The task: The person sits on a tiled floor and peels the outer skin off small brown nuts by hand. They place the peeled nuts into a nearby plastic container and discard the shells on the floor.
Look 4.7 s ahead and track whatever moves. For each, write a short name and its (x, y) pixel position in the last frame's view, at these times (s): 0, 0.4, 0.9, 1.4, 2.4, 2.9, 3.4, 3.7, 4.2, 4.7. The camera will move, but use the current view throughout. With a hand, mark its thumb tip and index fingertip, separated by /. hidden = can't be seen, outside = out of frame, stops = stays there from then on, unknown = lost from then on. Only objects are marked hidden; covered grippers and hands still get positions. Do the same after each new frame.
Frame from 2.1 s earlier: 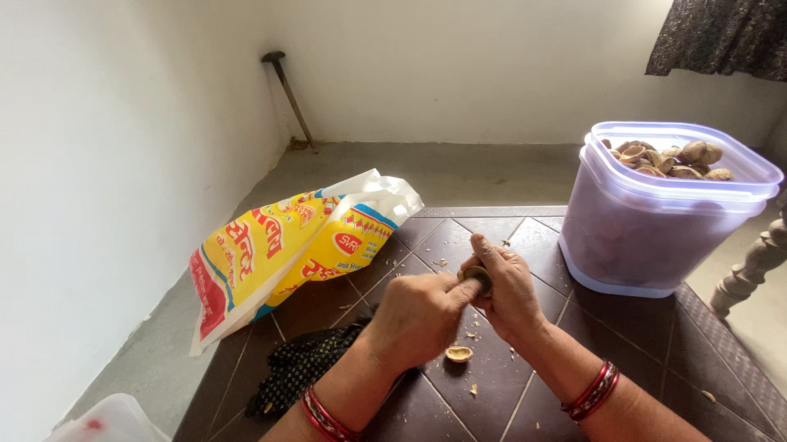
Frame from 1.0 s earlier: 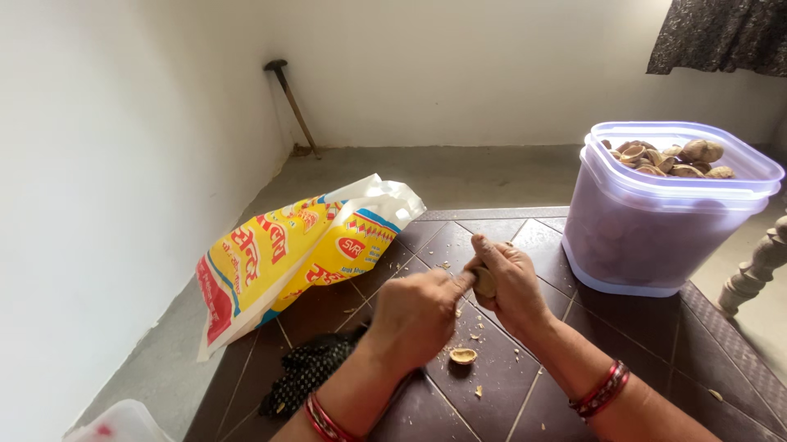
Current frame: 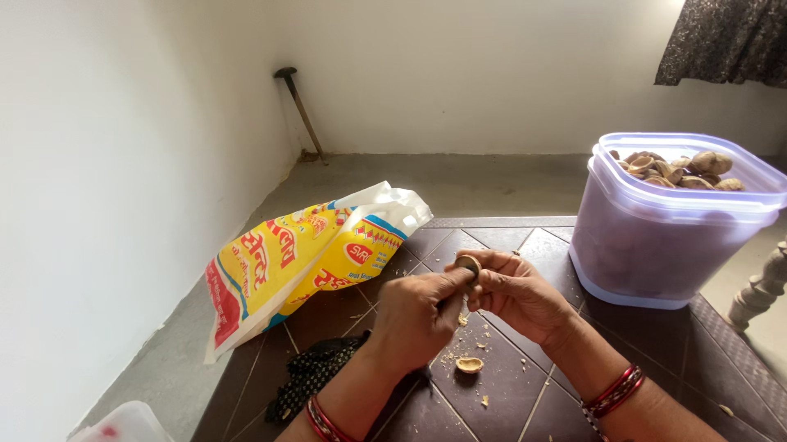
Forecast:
black dotted cloth: (322, 371) (322, 373) (323, 367) (329, 368) (331, 369) (407, 379) (402, 350) (396, 344) (399, 338) (411, 371)
brown nut shell half: (469, 266) (471, 268) (469, 267) (475, 272) (476, 266) (480, 275) (453, 375) (453, 375) (446, 317) hidden
left hand: (462, 292)/(474, 267) (460, 295)/(472, 270) (455, 292)/(467, 267) (455, 290)/(463, 262) (453, 302)/(471, 267) (447, 298)/(471, 289) (421, 253)/(418, 236) (403, 243)/(401, 233) (390, 234)/(397, 231) (460, 280)/(455, 268)
right hand: (487, 272)/(462, 256) (490, 269)/(467, 256) (489, 271)/(465, 252) (491, 275)/(467, 252) (495, 273)/(471, 249) (501, 272)/(479, 247) (469, 282)/(463, 278) (459, 358)/(455, 354) (453, 314)/(452, 321) (465, 276)/(448, 290)

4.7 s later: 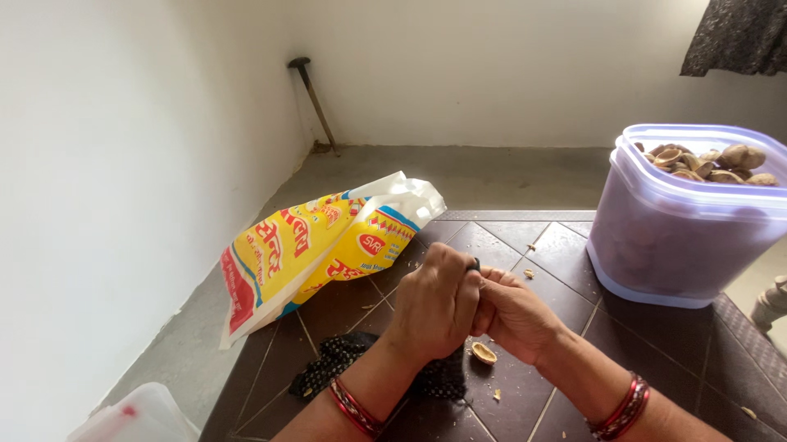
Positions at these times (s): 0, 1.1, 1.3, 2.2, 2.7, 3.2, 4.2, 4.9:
black dotted cloth: (424, 368) (422, 379) (412, 363) (333, 340) (405, 355) stops
brown nut shell half: hidden hidden hidden (411, 329) (461, 280) (450, 268) (463, 269) (464, 269)
left hand: (473, 276)/(468, 264) (472, 290)/(476, 275) (448, 261)/(449, 251) (311, 200)/(311, 189) (451, 284)/(444, 262) (437, 272)/(435, 255) (440, 272)/(450, 278) (425, 266)/(432, 254)
right hand: (477, 272)/(460, 286) (659, 170)/(667, 172) (668, 181)/(699, 172) (401, 338)/(402, 328) (463, 258)/(462, 262) (463, 275)/(444, 252) (480, 272)/(460, 253) (481, 269)/(458, 253)

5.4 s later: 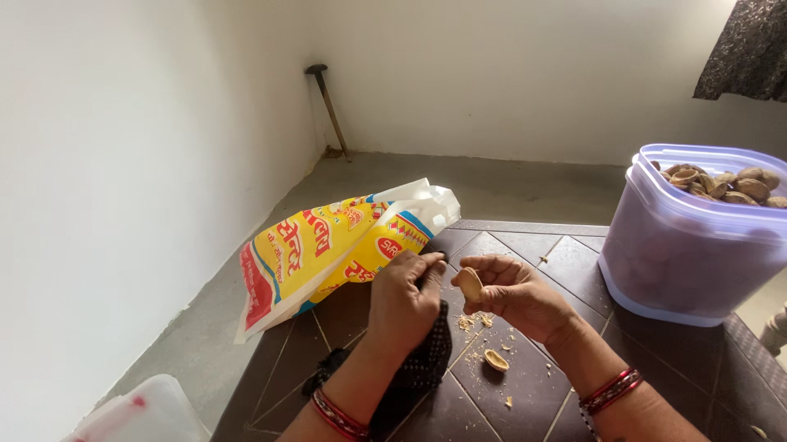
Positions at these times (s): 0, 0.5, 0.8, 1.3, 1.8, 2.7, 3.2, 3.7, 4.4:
black dotted cloth: (421, 359) (424, 376) (438, 358) (428, 369) (434, 371) (438, 369) (442, 362) (433, 352) (432, 352)
brown nut shell half: (470, 284) (474, 271) (475, 273) (478, 268) (471, 278) (481, 276) (480, 278) (489, 267) (462, 292)
left hand: (439, 268)/(443, 256) (463, 302)/(470, 277) (461, 280)/(469, 269) (451, 287)/(465, 269) (458, 294)/(468, 282) (462, 291)/(475, 270) (469, 295)/(479, 268) (437, 279)/(448, 258) (444, 260)/(447, 261)
right hand: (484, 285)/(463, 266) (492, 275)/(473, 258) (491, 275)/(473, 257) (500, 258)/(470, 258) (483, 278)/(467, 263) (497, 272)/(477, 257) (495, 275)/(477, 255) (504, 267)/(488, 246) (463, 289)/(457, 278)

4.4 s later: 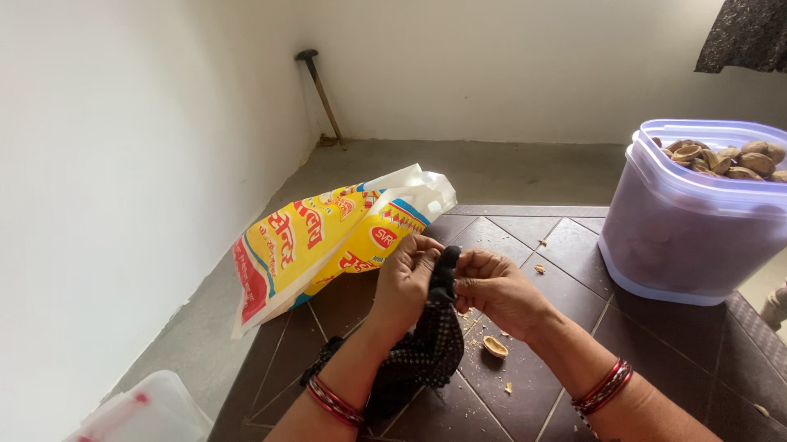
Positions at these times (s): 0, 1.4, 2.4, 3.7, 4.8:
black dotted cloth: (428, 341) (423, 342) (440, 342) (434, 322) (462, 331)
brown nut shell half: (494, 346) (494, 346) (494, 346) (494, 346) (515, 266)
brown nut shell half: (456, 280) hidden hidden (697, 148) (697, 148)
left hand: (437, 249)/(441, 249) (422, 241)/(424, 252) (447, 247)/(456, 264) (431, 209)/(429, 214) (492, 255)/(489, 256)
right hand: (457, 277)/(452, 266) (448, 279)/(434, 277) (471, 253)/(470, 265) (588, 180)/(590, 178) (517, 268)/(502, 252)

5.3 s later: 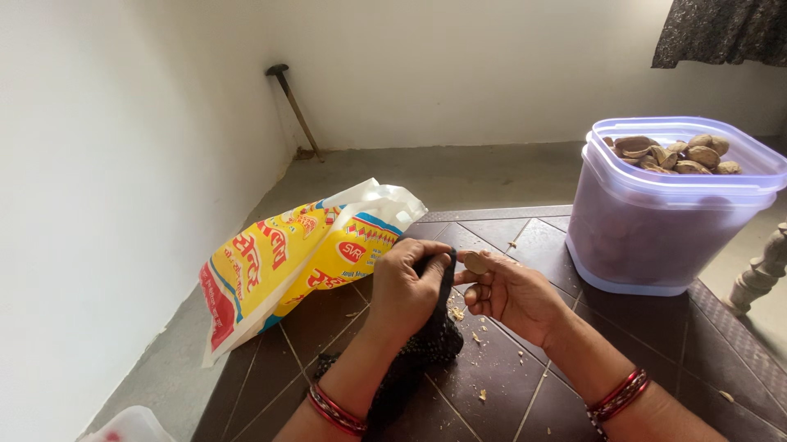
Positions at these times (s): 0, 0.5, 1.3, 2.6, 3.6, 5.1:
black dotted cloth: (429, 339) (429, 348) (432, 349) (432, 352) (433, 359) (422, 352)
brown nut shell half: (475, 262) (459, 274) (464, 268) (467, 277) (470, 282) (459, 271)
left hand: (444, 255)/(446, 249) (449, 265)/(447, 257) (461, 271)/(460, 264) (461, 281)/(459, 277) (461, 289)/(455, 281) (451, 274)/(445, 268)
right hand: (489, 253)/(458, 258) (474, 267)/(447, 271) (473, 282)/(460, 257) (475, 286)/(460, 269) (477, 268)/(463, 273) (477, 268)/(464, 267)

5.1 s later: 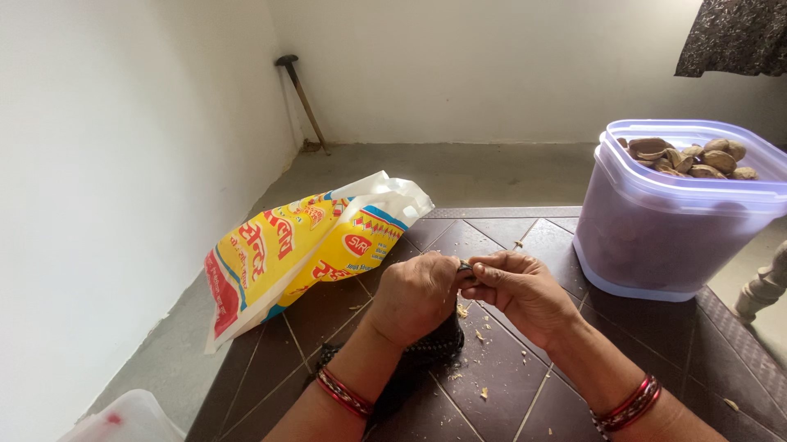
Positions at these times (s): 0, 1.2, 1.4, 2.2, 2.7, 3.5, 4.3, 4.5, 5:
black dotted cloth: (427, 349) (424, 352) (430, 352) (419, 332) (428, 352) (438, 346) (430, 335) (426, 338) (416, 346)
left hand: (459, 272)/(452, 266) (461, 276)/(451, 278) (464, 268)/(450, 277) (443, 245)/(434, 249) (463, 276)/(455, 272) (469, 276)/(465, 270) (454, 256)/(456, 270) (442, 238)/(446, 253) (442, 233)/(442, 226)
right hand: (484, 267)/(472, 265) (478, 266)/(463, 266) (479, 268)/(469, 261) (494, 251)/(470, 263) (480, 271)/(453, 259) (488, 268)/(462, 262) (486, 265)/(465, 262) (495, 259)/(472, 255) (499, 260)/(477, 247)

